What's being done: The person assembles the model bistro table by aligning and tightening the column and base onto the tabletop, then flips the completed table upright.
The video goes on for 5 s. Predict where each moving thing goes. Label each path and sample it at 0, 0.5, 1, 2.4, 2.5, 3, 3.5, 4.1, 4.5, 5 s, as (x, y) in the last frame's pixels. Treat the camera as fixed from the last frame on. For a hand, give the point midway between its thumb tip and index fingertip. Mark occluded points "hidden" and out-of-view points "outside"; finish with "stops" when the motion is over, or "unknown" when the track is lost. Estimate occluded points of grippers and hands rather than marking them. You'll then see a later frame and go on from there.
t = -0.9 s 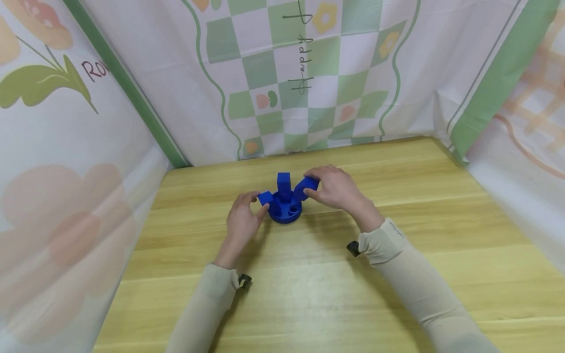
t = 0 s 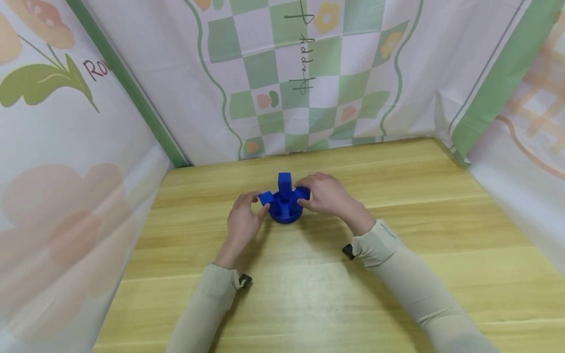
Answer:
right hand: (309, 195) (305, 198) (303, 200) (303, 192) (302, 192) (309, 198) (308, 201) (309, 200) (315, 205) (313, 215)

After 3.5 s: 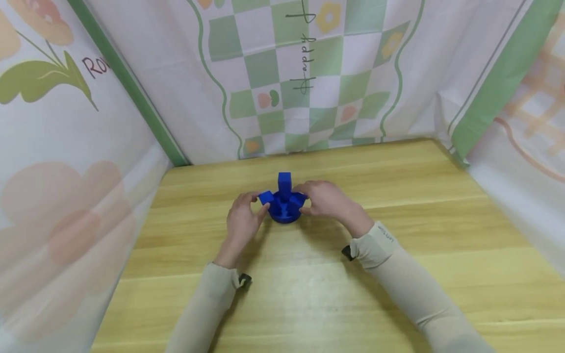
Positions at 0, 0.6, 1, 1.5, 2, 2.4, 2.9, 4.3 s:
blue square table leg: (298, 202) (297, 203) (296, 203) (296, 203) (295, 201) (296, 190) (301, 173) (308, 171)
round blue model tabletop with legs: (284, 209) (284, 209) (285, 208) (284, 209) (283, 208) (284, 201) (287, 191) (292, 185)
left hand: (277, 198) (277, 199) (276, 202) (280, 207) (282, 207) (281, 200) (282, 192) (287, 186)
right hand: (308, 200) (309, 200) (315, 204) (313, 215) (311, 212) (309, 204) (311, 187) (321, 185)

